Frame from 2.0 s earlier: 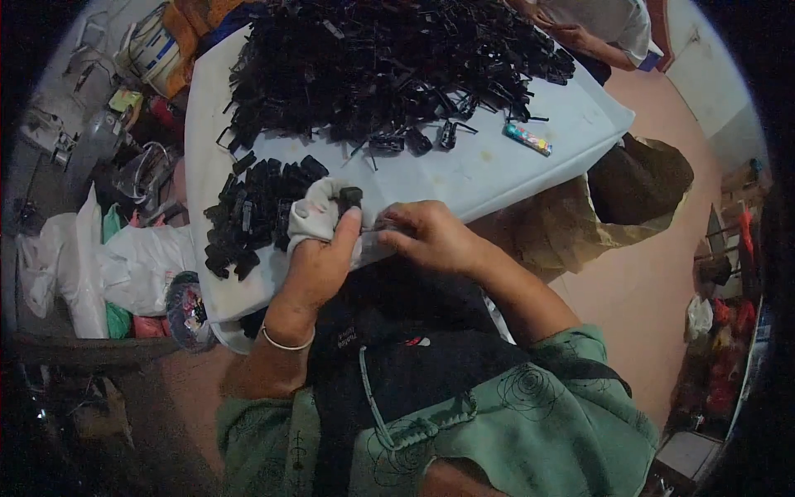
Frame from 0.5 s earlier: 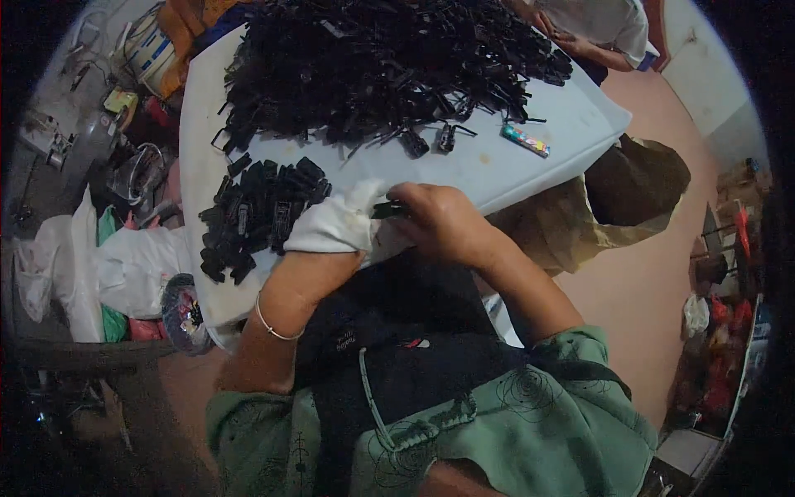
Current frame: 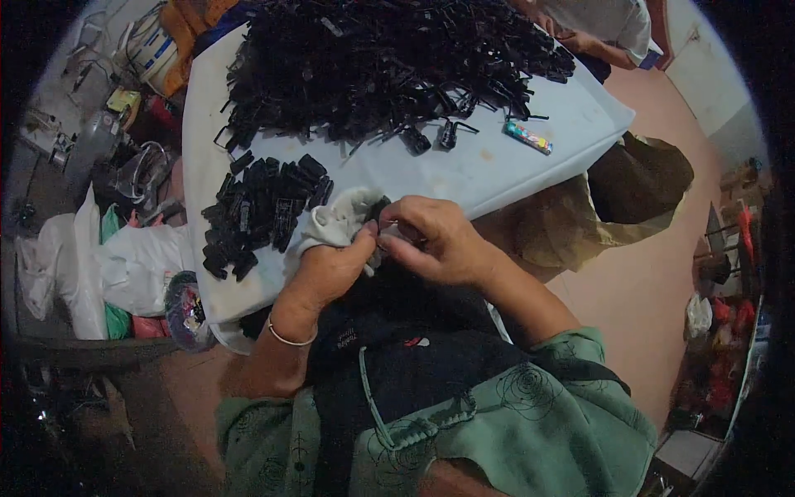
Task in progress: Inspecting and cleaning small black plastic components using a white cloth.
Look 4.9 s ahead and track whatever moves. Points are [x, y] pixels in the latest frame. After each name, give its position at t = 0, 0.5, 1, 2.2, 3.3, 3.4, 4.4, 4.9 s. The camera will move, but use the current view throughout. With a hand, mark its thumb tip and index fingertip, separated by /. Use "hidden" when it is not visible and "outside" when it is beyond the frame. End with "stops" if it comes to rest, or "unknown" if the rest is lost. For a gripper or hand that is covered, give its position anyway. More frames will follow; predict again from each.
black plastic part: [379, 211] [370, 216] [371, 218] [362, 216] hidden hidden hidden hidden
black plastic part: hidden hidden hidden hidden [403, 210] [401, 209] [377, 217] [341, 205]
left hand: [373, 224]/[375, 198] [372, 233]/[368, 208] [369, 234]/[367, 208] [359, 236]/[362, 212] [387, 224]/[394, 199] [388, 229]/[396, 204] [375, 236]/[373, 213] [346, 218]/[345, 196]
right hand: [390, 246]/[385, 226] [380, 222]/[395, 226] [381, 213]/[387, 230] [366, 221]/[376, 234] [401, 222]/[409, 207] [400, 223]/[406, 207] [378, 213]/[375, 233] [390, 239]/[391, 229]

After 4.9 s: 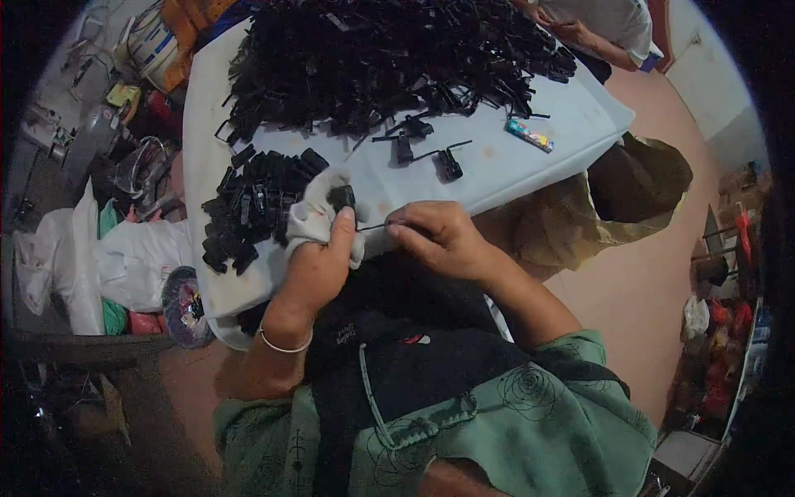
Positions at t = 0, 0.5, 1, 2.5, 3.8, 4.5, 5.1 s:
small pile of black plastic parts: [255, 204] [255, 204] [255, 204] [216, 201] hidden hidden hidden
black plastic part: [342, 199] [366, 216] [370, 223] [305, 161] [305, 161] hidden hidden
left hand: [347, 212]/[346, 190] [364, 228]/[367, 203] [379, 241]/[374, 237] [217, 251]/[192, 222] [309, 180]/[288, 169] [198, 270]/[190, 263] [267, 236]/[259, 208]
right hand: [392, 233]/[392, 223] [382, 224]/[393, 233] [373, 226]/[379, 243] [278, 204]/[277, 197] [309, 194]/[314, 187] [306, 190]/[309, 188] [488, 168]/[492, 160]

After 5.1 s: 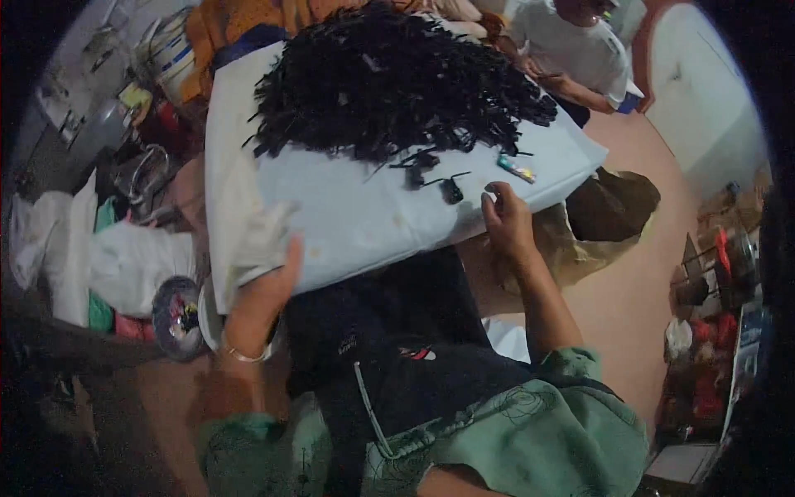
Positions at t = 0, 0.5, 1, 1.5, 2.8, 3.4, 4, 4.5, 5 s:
black plastic part: [451, 191] [453, 196] [450, 200] [384, 269] [365, 266] [361, 265] [363, 266] [248, 215] [248, 215]
black plastic part: hidden hidden [428, 217] [428, 217] [428, 217] [428, 217] [428, 217] [448, 207] [387, 261]
handful of black plastic parts: hidden [380, 143] [375, 176] [365, 174] stops
left hand: [293, 236]/[289, 210] [390, 138]/[389, 118] [354, 165]/[352, 141] [375, 290]/[373, 262] [361, 280]/[355, 265] [362, 281]/[361, 264] [363, 287]/[366, 267] [295, 249]/[278, 223] [380, 253]/[392, 250]
right hand: [484, 196]/[487, 189] [445, 207]/[461, 201] [446, 213]/[455, 194] [389, 286]/[391, 265] [366, 263]/[372, 279] [380, 276]/[382, 271] [370, 274]/[378, 284] [446, 220]/[460, 213] [412, 268]/[397, 245]

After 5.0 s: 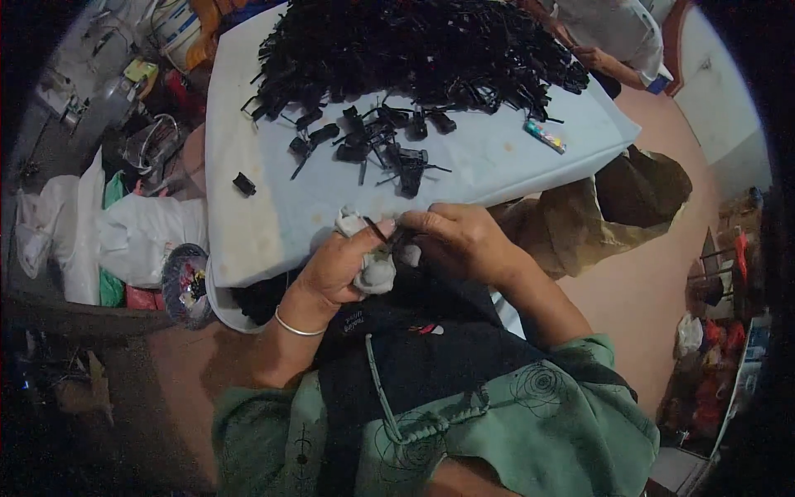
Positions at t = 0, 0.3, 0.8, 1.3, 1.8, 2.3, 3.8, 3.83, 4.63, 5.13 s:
black plastic part: [395, 235] [393, 217] [386, 219] [388, 228] [382, 223] [388, 223] [374, 230] [373, 231] [255, 199] [255, 199]
black plastic part: hidden hidden hidden hidden hidden hidden hidden hidden [408, 197] [393, 215]
left hand: [390, 224]/[403, 221] [385, 230]/[385, 208] [389, 238]/[384, 214] [385, 248]/[381, 225] [379, 241]/[376, 220] [381, 237]/[381, 218] [370, 261]/[369, 237] [363, 255]/[361, 231] [371, 190]/[381, 184] [388, 207]/[395, 191]
right hand: [425, 241]/[408, 216] [395, 240]/[409, 225] [403, 224]/[407, 236] [387, 235]/[402, 246] [388, 235]/[395, 248] [388, 224]/[395, 225] [384, 237]/[392, 248] [384, 238]/[393, 247] [421, 199]/[412, 192] [398, 197]/[392, 189]

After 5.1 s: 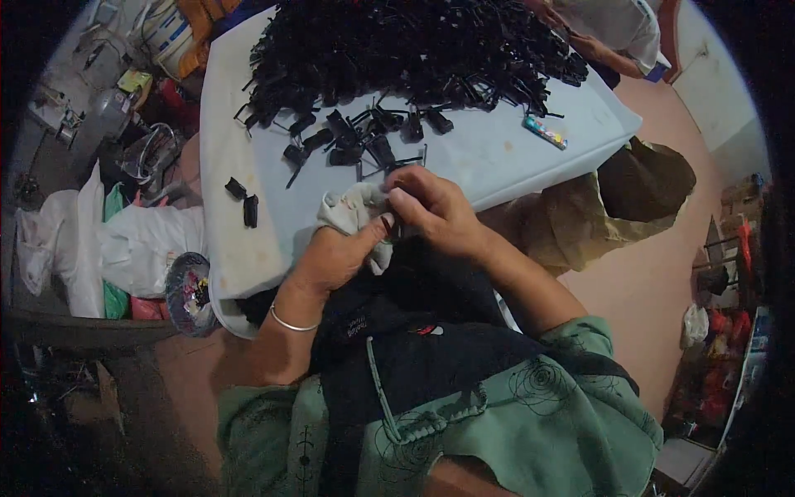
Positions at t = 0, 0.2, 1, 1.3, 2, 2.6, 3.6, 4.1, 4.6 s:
black plastic part: [390, 221] [386, 227] [383, 228] [379, 224] [350, 204] [373, 222] hidden hidden hidden
black plastic part: [404, 168] [404, 168] [404, 168] [404, 168] [404, 168] [404, 168] [386, 181] [383, 171] [377, 176]
left hand: [384, 214]/[391, 197] [387, 224]/[391, 202] [388, 240]/[383, 217] [381, 242]/[376, 222] [362, 221]/[355, 201] [373, 235]/[376, 213] [332, 175]/[314, 174] [362, 172]/[357, 167] [369, 198]/[366, 177]
right hand: [394, 203]/[387, 194] [386, 241]/[383, 220] [388, 228]/[395, 240] [384, 223]/[390, 241] [398, 228]/[399, 226] [391, 231]/[403, 245] [401, 202]/[403, 197] [390, 188]/[402, 173] [400, 192]/[400, 179]

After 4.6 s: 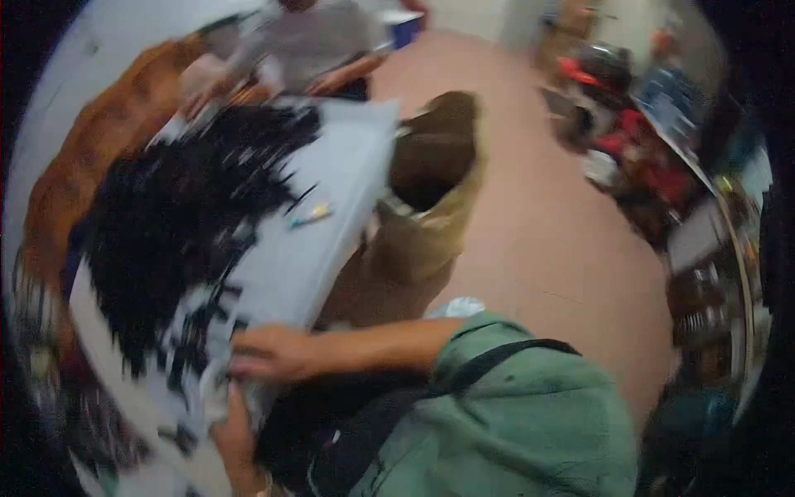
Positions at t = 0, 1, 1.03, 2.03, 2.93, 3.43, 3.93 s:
black plastic part: [226, 363] [223, 384] [222, 385] [251, 393] [181, 424] stops
black plastic part: hidden [230, 336] [230, 336] [230, 336] [227, 380] [246, 385] [216, 397]
left hand: [232, 384]/[222, 368] [226, 389]/[219, 374] [226, 390]/[219, 374] [262, 405]/[249, 389] [235, 383]/[240, 376] [265, 394]/[254, 382] [230, 397]/[218, 383]
right hand: [238, 371]/[234, 360] [264, 385]/[258, 375] [265, 382]/[260, 373] [255, 398]/[268, 394] [263, 402]/[266, 383] [254, 389]/[271, 384] [265, 389]/[262, 381]

